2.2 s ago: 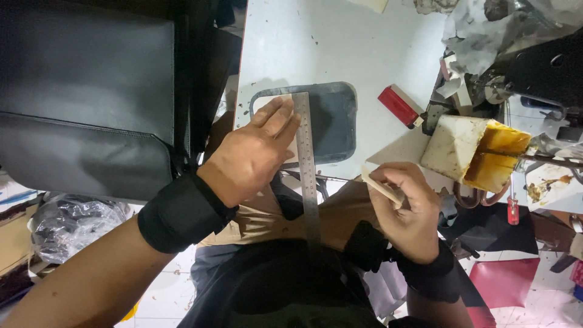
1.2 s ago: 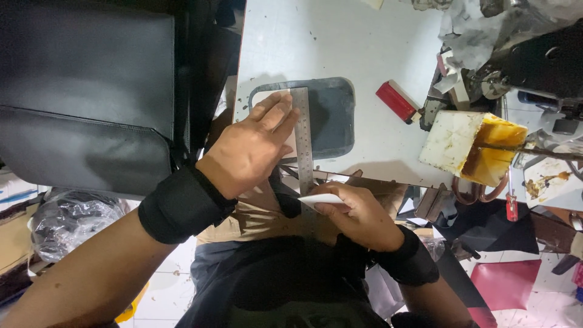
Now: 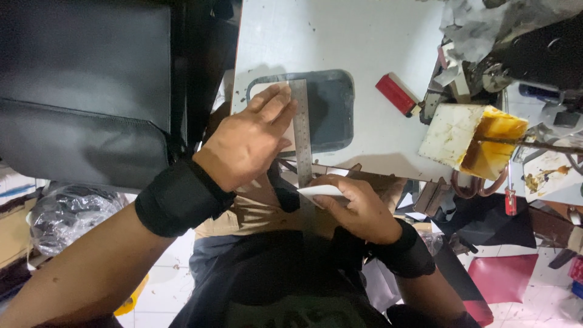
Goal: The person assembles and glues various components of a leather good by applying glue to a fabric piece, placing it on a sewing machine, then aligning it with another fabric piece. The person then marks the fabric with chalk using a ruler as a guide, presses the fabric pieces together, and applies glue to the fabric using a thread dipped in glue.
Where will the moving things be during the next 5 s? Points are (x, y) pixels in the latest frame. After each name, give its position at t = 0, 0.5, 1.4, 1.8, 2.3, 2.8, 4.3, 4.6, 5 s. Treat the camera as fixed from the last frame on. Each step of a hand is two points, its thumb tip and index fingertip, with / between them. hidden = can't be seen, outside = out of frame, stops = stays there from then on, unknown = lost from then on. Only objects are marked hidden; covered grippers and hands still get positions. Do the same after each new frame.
white card with rounded corners: (322, 191) (357, 183) (350, 165) (349, 161) (345, 149) (328, 124) (321, 118) stops
steel ruler: (304, 168) (304, 178) (303, 178) (303, 178) (302, 178) (302, 180) (298, 177) stops
left hand: (287, 147)/(292, 102) (282, 145)/(288, 106) (279, 145)/(285, 107) (278, 146)/(286, 106) stops
right hand: (317, 199)/(311, 186) (354, 184)/(355, 165) (353, 171)/(358, 144) (354, 164)/(374, 132) (350, 151)/(366, 130) (336, 123)/(352, 108) (329, 115)/(343, 97) stops

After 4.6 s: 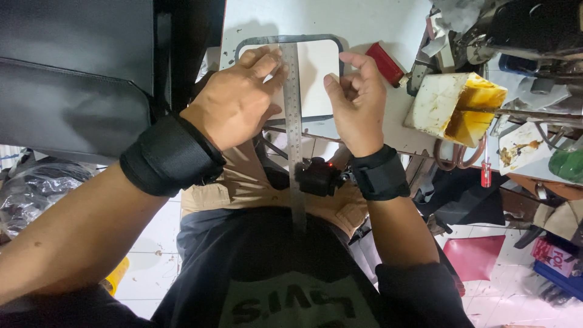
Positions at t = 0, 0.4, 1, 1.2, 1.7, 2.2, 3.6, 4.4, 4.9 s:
left hand: (271, 106)/(279, 65) (270, 106)/(280, 65) (268, 104)/(278, 63) (267, 103)/(278, 62) (267, 101)/(280, 61) (266, 99)/(278, 59) (272, 99)/(281, 60) (272, 95)/(284, 55) (272, 92)/(286, 54)
right hand: (327, 78)/(341, 58) (326, 78)/(340, 57) (319, 83)/(338, 53) (318, 84)/(336, 51) (312, 88)/(329, 51) (312, 89)/(326, 50) (352, 73)/(369, 35) (312, 97)/(316, 50) (314, 91)/(315, 43)

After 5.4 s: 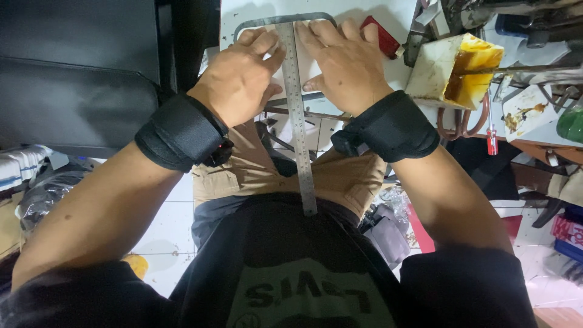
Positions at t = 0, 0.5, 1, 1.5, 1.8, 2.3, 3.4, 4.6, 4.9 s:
dark rounded leather piece with white backing: (288, 59) (288, 59) (292, 55) (299, 53) (315, 48) (312, 54) (319, 93) (282, 33) (247, 16)
white card with rounded corners: (312, 58) (312, 58) (316, 45) (326, 38) (346, 36) (335, 37) (326, 83) hidden hidden
steel ruler: (298, 120) (298, 118) (305, 125) (330, 132) (344, 127) (391, 56) outside stops
left hand: (271, 87)/(279, 46) (271, 87)/(281, 44) (274, 81)/(282, 38) (279, 87)/(276, 24) (283, 81)/(275, 18) (285, 97)/(257, 3) (294, 76)/(289, 73) (271, 95)/(306, 62) (255, 89)/(285, 53)
right hand: (311, 81)/(300, 23) (312, 81)/(300, 23) (306, 88)/(302, 35) (318, 152)/(337, 101) (332, 147)/(341, 98) (359, 77)/(395, 33) (342, 94)/(379, 49) (366, 87)/(365, 65) (310, 92)/(305, 88)

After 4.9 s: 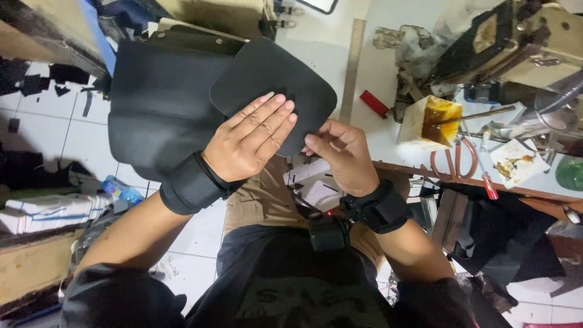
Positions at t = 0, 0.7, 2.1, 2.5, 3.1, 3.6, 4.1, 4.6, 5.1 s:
dark rounded leather piece with white backing: (273, 96) (276, 97) (309, 148) (307, 160) (306, 150) (288, 135) (313, 130) (314, 135) (314, 141)
white card with rounded corners: hidden hidden (311, 137) (312, 144) (313, 130) (297, 116) (328, 117) (326, 120) (325, 128)
steel ruler: (350, 83) (350, 83) (350, 83) (350, 83) (350, 83) (355, 89) (364, 99) stops
left hand: (277, 132)/(292, 112) (274, 133)/(289, 112) (298, 127)/(304, 124) (305, 132)/(310, 131) (300, 131)/(305, 127) (284, 114)/(282, 111) (309, 119)/(311, 96) (303, 139)/(312, 121) (305, 142)/(316, 118)
right hand: (311, 138)/(309, 137) (300, 142)/(295, 137) (336, 130)/(330, 128) (330, 136)/(326, 135) (333, 135)/(327, 132) (351, 170)/(343, 145) (347, 166)/(334, 137) (342, 158)/(334, 138) (348, 158)/(337, 132)

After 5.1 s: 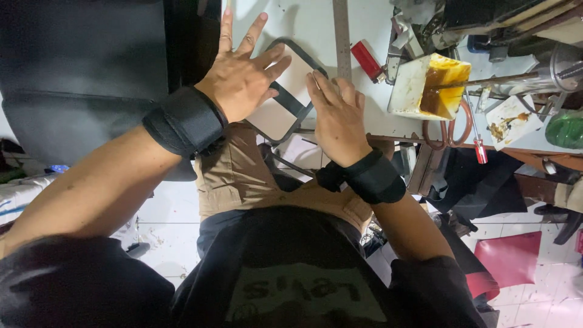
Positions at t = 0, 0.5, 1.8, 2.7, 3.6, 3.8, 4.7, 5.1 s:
dark rounded leather piece with white backing: (282, 92) (281, 90) (272, 95) (274, 91) (278, 80) (282, 79) (274, 85) (275, 88)
white card with rounded corners: (295, 73) (296, 72) (285, 78) (288, 75) (293, 62) (296, 61) (293, 72) (295, 80)
small white glue applicator: hidden hidden hidden hidden (503, 98) (542, 97) (445, 70) (449, 81)
left hand: (271, 93)/(282, 60) (269, 85)/(282, 61) (257, 66)/(280, 59) (257, 72)/(282, 47) (230, 109)/(223, 101) (238, 109)/(237, 95) (266, 116)/(272, 98) (269, 111)/(267, 94)
right hand: (325, 112)/(311, 79) (318, 98)/(303, 65) (295, 104)/(302, 76) (331, 122)/(337, 106) (492, 93)/(496, 85) (526, 102)/(532, 102) (454, 68)/(452, 60) (463, 73)/(458, 65)

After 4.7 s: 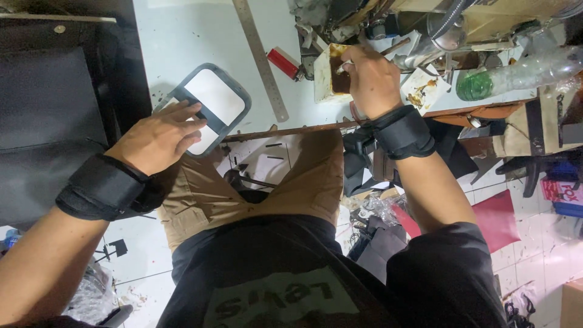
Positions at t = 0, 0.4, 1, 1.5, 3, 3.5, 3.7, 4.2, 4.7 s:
dark rounded leather piece with white backing: (200, 110) (201, 112) (196, 123) (196, 125) (200, 122) (200, 122) (201, 123) (208, 128) (212, 122)
white card with rounded corners: (215, 96) (218, 102) (215, 116) (217, 116) (219, 113) (221, 113) (222, 115) (228, 118) (216, 102)
small white glue applicator: (344, 67) (351, 76) (288, 96) (224, 80) (234, 105) (240, 121) (239, 134) (261, 125) (344, 82)
left hand: (199, 139)/(202, 123) (199, 134)/(196, 120) (192, 132)/(193, 114) (205, 146)/(215, 121) (206, 137)/(217, 117) (201, 127)/(217, 117) (203, 124)/(216, 121) (213, 129)/(207, 122) (215, 123)/(202, 116)
right hand: (350, 64)/(347, 58) (360, 67)/(354, 62) (293, 94)/(286, 80) (222, 79)/(220, 75) (237, 103)/(234, 98) (242, 121)/(238, 118) (241, 128)/(238, 126) (268, 120)/(266, 113) (348, 76)/(345, 73)

